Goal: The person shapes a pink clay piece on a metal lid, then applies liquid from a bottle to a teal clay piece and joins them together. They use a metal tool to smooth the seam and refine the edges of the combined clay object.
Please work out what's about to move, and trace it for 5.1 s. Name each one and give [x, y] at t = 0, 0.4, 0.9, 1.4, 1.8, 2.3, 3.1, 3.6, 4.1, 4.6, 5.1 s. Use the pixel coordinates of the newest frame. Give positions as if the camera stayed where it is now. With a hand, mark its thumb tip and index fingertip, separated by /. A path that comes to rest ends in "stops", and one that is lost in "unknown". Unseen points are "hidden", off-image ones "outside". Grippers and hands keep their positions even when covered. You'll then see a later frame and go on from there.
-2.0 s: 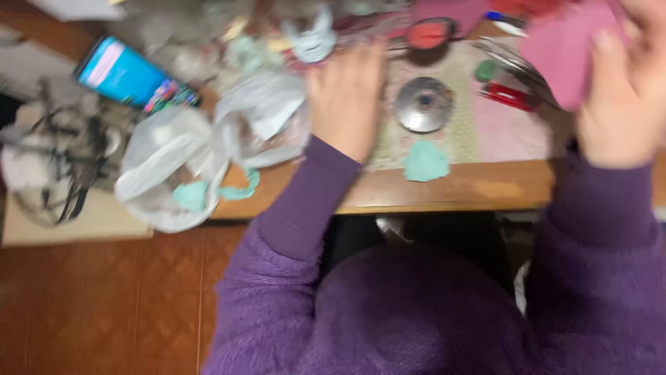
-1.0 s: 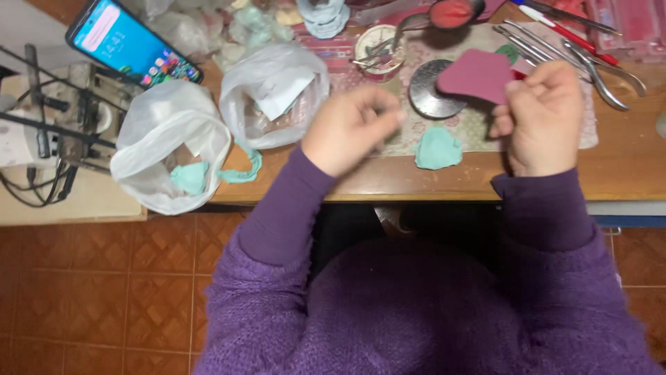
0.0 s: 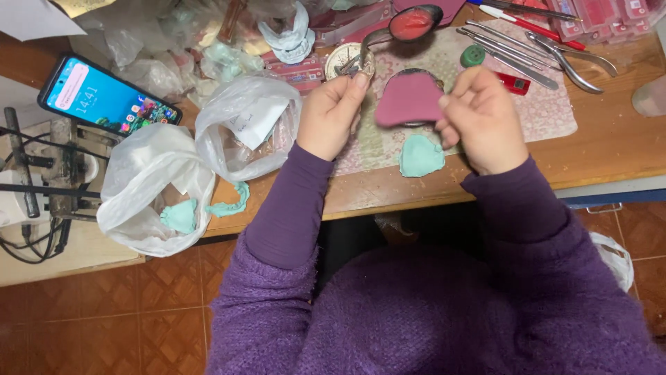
pink wax sheet: [411, 100] [409, 104] [401, 98] [448, 69] [417, 96] [421, 88] [409, 106] [421, 101] [448, 73] [388, 87] [415, 95]
left hand: [361, 79]/[362, 112] [380, 104]/[378, 125] [369, 99]/[372, 112] [362, 81]/[364, 113] [361, 82]/[361, 109] [374, 93]/[373, 119] [380, 106]/[381, 124] [373, 91]/[371, 121] [371, 92]/[367, 123] [361, 91]/[367, 106] [386, 107]/[384, 111]
right hand: [446, 98]/[455, 94] [443, 103]/[454, 95] [453, 91]/[464, 87] [475, 85]/[486, 74] [444, 103]/[460, 94] [450, 99]/[462, 87] [460, 98]/[459, 100] [450, 107]/[466, 101] [478, 83]/[492, 80] [465, 90]/[475, 89] [466, 90]/[453, 97]

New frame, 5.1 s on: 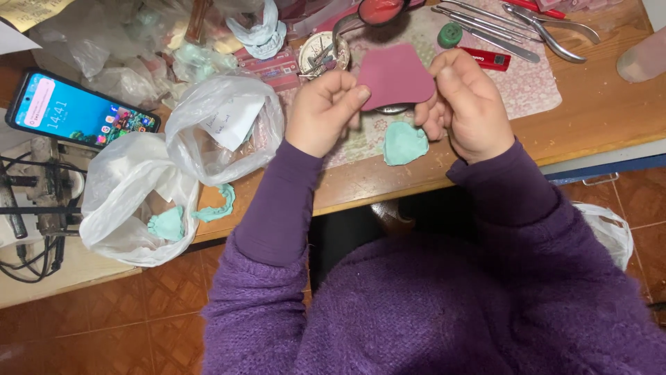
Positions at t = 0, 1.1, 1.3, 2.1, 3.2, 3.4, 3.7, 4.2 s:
pink wax sheet: [394, 77] [427, 62] [413, 76] [371, 86] [407, 73] [421, 60] [382, 86] [373, 82]
left hand: [365, 91]/[364, 97] [341, 76]/[326, 89] [349, 76]/[334, 95] [338, 80]/[343, 97] [348, 84]/[339, 74] [350, 86]/[338, 82] [353, 91]/[359, 98] [344, 84]/[347, 97]
right hand: [446, 66]/[433, 76] [446, 68]/[461, 53] [434, 80]/[447, 63] [436, 76]/[450, 67] [433, 87]/[443, 72] [446, 73]/[459, 64] [421, 89]/[437, 86] [445, 78]/[459, 79]

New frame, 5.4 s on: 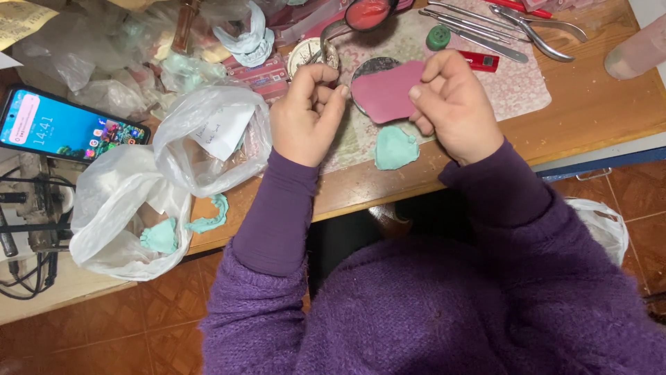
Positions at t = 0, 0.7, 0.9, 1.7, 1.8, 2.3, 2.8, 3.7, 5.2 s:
pink wax sheet: [388, 93] [353, 88] [367, 96] [410, 61] [387, 88] [386, 82] [370, 91] [415, 74] [383, 94]
left hand: [340, 91]/[332, 77] [321, 86]/[326, 102] [335, 93]/[342, 104] [339, 93]/[318, 84] [333, 90]/[315, 86] [342, 88]/[342, 108] [343, 96]/[349, 108] [341, 92]/[325, 84] [350, 106]/[348, 100]
right hand: [416, 92]/[428, 78] [421, 84]/[434, 75] [422, 85]/[436, 74] [441, 72]/[449, 61] [416, 93]/[425, 83] [415, 89]/[427, 81] [428, 76]/[440, 74] [437, 75]/[451, 53] [445, 75]/[418, 76]

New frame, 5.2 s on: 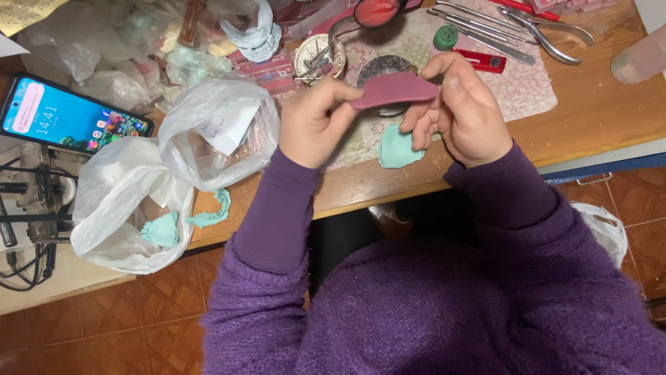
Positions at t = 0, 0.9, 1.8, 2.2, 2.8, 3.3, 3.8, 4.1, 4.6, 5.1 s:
pink wax sheet: [393, 91] [387, 92] [384, 71] [396, 97] [406, 89] [388, 100] [360, 85] [386, 89] [392, 89] [383, 96]
left hand: [359, 102]/[357, 96] [354, 85]/[347, 97] [352, 97]/[349, 96] [356, 107]/[354, 96] [335, 81]/[335, 76] [353, 93]/[363, 102] [328, 82]/[335, 97] [356, 98]/[354, 91] [340, 82]/[326, 75] [358, 94]/[360, 113]
right hand: [458, 73]/[430, 74] [415, 96]/[425, 84] [438, 71]/[429, 75] [429, 88]/[434, 69] [435, 86]/[445, 72] [423, 95]/[434, 81] [431, 81]/[442, 75] [451, 71]/[433, 77] [423, 93]/[434, 81] [414, 99]/[428, 87]

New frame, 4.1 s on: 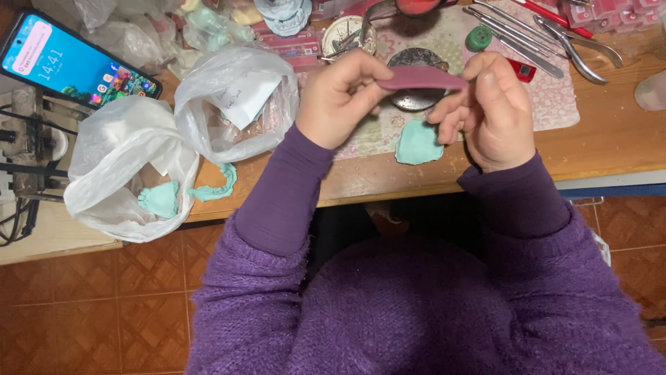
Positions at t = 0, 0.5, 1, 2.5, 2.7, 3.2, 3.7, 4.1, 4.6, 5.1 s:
pink wax sheet: [420, 79] [421, 82] [414, 87] [450, 71] [427, 89] [419, 97] [401, 84] [420, 72] [444, 64] [424, 74]
left hand: [388, 84]/[388, 77] [373, 65]/[361, 56] [388, 81]/[386, 102] [376, 76]/[375, 65] [368, 71]/[363, 59] [385, 81]/[384, 98] [367, 73]/[367, 90] [382, 82]/[381, 71] [377, 76]/[371, 65] [371, 73]/[364, 73]
right hand: [491, 70]/[468, 74] [453, 90]/[467, 79] [444, 95]/[461, 84] [483, 77]/[498, 55] [460, 90]/[473, 63] [450, 96]/[464, 75] [476, 74]/[487, 62] [486, 74]/[475, 67] [479, 76]/[497, 68] [461, 87]/[476, 77]

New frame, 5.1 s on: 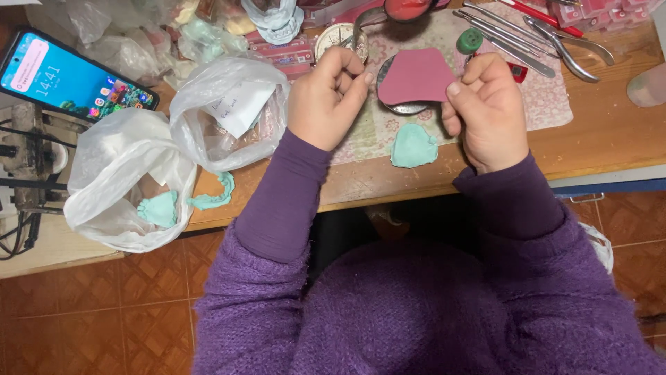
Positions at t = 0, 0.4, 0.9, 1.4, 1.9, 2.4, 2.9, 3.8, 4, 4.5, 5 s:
pink wax sheet: [416, 77] [421, 74] [399, 74] [419, 79] [431, 89] [437, 81] [412, 98] [420, 90] [436, 71] [444, 66] [409, 93]
left hand: [363, 78]/[356, 78] [378, 71]/[377, 98] [370, 82]/[369, 89] [387, 91]/[383, 95] [389, 99]/[389, 74] [372, 82]/[364, 76] [379, 89]/[383, 101] [384, 101]/[385, 92] [388, 97]/[374, 85] [372, 78]/[351, 83] [382, 89]/[382, 106]
right hand: [453, 88]/[467, 78] [454, 87]/[473, 76] [473, 76]/[484, 71] [481, 76]/[486, 74] [460, 94]/[477, 78] [463, 86]/[479, 73] [438, 99]/[455, 88] [462, 95]/[464, 79] [460, 87]/[477, 74] [465, 86]/[480, 75] [433, 109]/[451, 98]

